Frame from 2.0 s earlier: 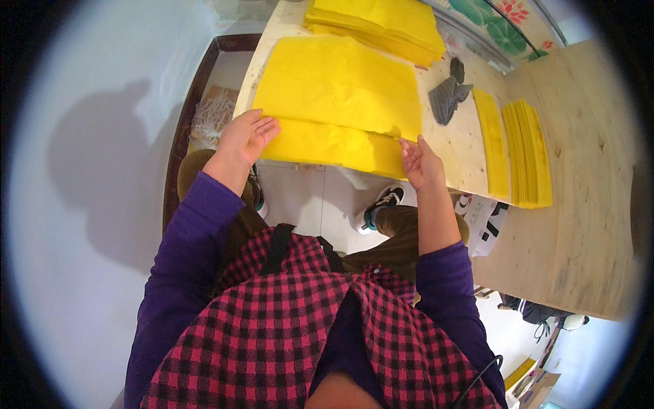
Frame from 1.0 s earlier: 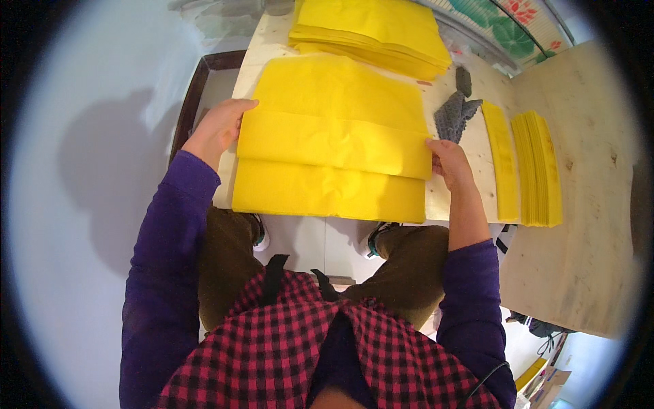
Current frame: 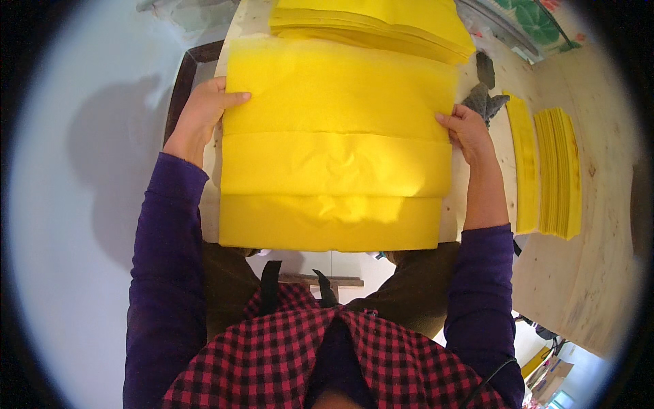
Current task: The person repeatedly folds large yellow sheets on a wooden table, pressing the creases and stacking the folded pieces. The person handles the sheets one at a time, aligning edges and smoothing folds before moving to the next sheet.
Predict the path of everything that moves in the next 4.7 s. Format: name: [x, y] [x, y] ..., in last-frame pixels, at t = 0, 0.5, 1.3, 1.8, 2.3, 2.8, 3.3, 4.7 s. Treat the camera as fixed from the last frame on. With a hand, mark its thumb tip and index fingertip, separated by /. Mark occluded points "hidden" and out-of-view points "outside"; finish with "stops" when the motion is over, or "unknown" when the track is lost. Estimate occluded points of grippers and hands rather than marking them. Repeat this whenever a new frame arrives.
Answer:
bunch of yellow sheets: [338, 121] [342, 120] [335, 127] [336, 125] [335, 126] [336, 125] [336, 127] [326, 127]
left hand: [248, 93]/[250, 86] [241, 93]/[243, 92] [238, 99]/[246, 88] [231, 84]/[242, 83] [236, 87]/[241, 79] [233, 87]/[239, 80] [234, 107]/[241, 100] [243, 115]/[249, 105]
right hand: [437, 114]/[435, 110] [441, 115]/[440, 110] [440, 118]/[437, 105] [447, 111]/[442, 103] [448, 105]/[444, 100] [445, 99]/[441, 92] [441, 129]/[440, 122] [340, 81]/[350, 66]

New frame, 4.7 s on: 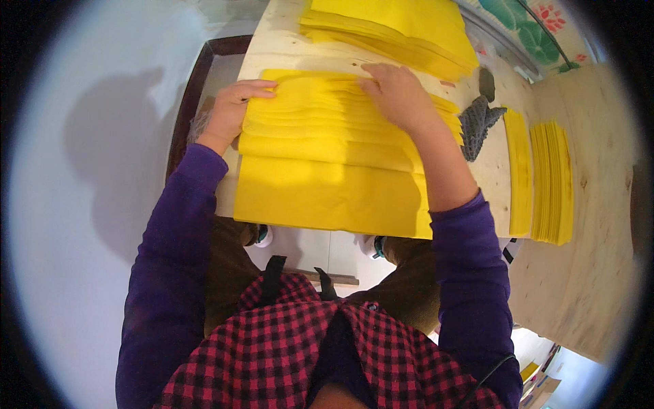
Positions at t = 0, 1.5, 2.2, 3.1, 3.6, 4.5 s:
left hand: [267, 102]/[273, 93] [339, 110]/[325, 82] [326, 112]/[305, 86] [255, 61]/[255, 82] [259, 81]/[254, 87] [330, 95]/[324, 70]
right hand: [360, 81]/[368, 69] [355, 116]/[363, 98] stops

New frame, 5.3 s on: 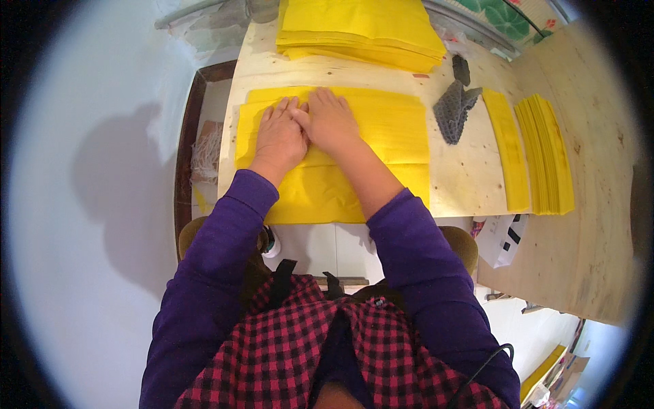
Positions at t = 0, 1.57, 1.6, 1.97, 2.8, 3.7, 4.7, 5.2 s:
bunch of yellow sheets: [353, 125] [329, 127] [329, 126] [331, 126] [332, 126] [334, 129] [450, 243] [528, 200]
left hand: [306, 124]/[303, 103] [306, 129]/[290, 106] [307, 129]/[289, 106] [290, 126]/[262, 104] [292, 125]/[263, 104] [289, 124]/[262, 100] [390, 208]/[403, 197] [499, 158]/[498, 149]
right hand: [294, 113]/[316, 91] [353, 113]/[379, 96] [363, 113]/[389, 98] [392, 116]/[418, 103] [408, 119]/[422, 101] [410, 106]/[415, 99] [499, 258]/[499, 250] [530, 254]/[531, 247]

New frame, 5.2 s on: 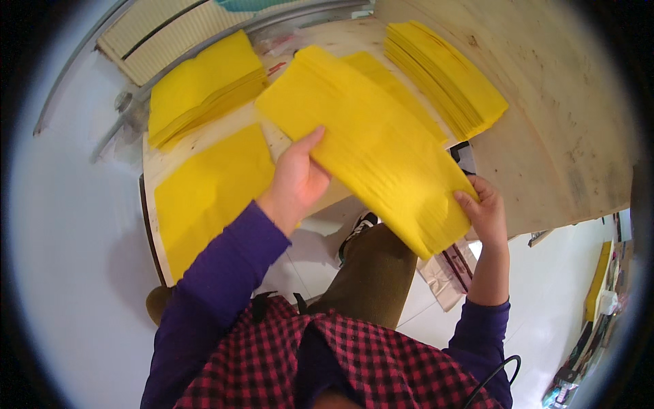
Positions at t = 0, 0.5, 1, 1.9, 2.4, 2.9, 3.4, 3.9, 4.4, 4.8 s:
bunch of yellow sheets: [370, 145] [391, 98] [390, 105] [387, 91] [387, 93] [381, 94] stops
bunch of yellow sheets: [213, 189] [213, 189] [213, 189] [213, 189] [213, 189] [213, 189] [190, 223] [175, 223] [157, 206] [167, 221]
left hand: [319, 127]/[328, 116] [351, 63]/[353, 62] [350, 69]/[349, 68] [288, 96]/[272, 71] [157, 246]/[139, 226] [176, 264]/[163, 244] [228, 255]/[227, 234] [202, 225]/[203, 218] [166, 176]/[165, 166] [180, 208]/[177, 199]
right hand: [455, 193]/[455, 184] [435, 119]/[440, 116] [433, 120]/[439, 115] [392, 129]/[402, 107] [374, 103]/[366, 84] [329, 120]/[322, 100] [270, 237]/[248, 216] [228, 218]/[225, 209] [196, 174]/[197, 158] [208, 194]/[210, 183]

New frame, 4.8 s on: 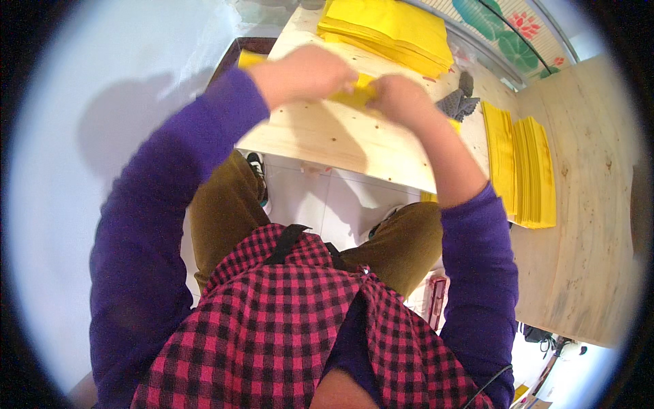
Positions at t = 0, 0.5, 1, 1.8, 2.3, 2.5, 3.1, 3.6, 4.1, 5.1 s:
bunch of yellow sheets: [358, 92] [331, 110] [331, 104] [333, 101] [335, 95] [339, 93] [343, 93] [344, 89] [346, 85] [350, 72]
left hand: [346, 91]/[343, 83] [289, 145]/[295, 142] [287, 132]/[289, 122] [309, 118]/[291, 109] [314, 131]/[315, 112] [316, 116]/[313, 106] [331, 103]/[313, 102] [332, 102]/[324, 92] [333, 95]/[328, 80] [348, 74]/[342, 58]
right hand: [372, 105]/[376, 99] [355, 156]/[352, 150] [361, 152]/[353, 141] [345, 141]/[349, 117] [346, 128]/[350, 124] [345, 124]/[352, 116] [348, 126]/[348, 110] [343, 111]/[357, 101] [344, 104]/[363, 94] [350, 81]/[368, 70]

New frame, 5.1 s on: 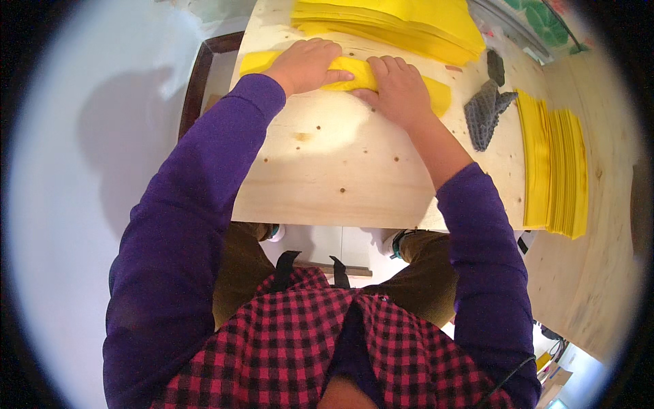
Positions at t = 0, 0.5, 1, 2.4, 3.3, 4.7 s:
bunch of yellow sheets: [349, 75] [355, 66] [353, 133] [356, 93] [357, 90] [350, 83]
left hand: [347, 77]/[335, 53] [345, 80]/[342, 51] [343, 136]/[338, 113] [360, 66]/[350, 54] [356, 73]/[353, 53] [330, 53]/[325, 36]
right hand: [352, 88]/[374, 67] [359, 85]/[374, 57] [359, 154]/[373, 123] [361, 76]/[373, 71] [369, 77]/[384, 60] [372, 63]/[382, 48]

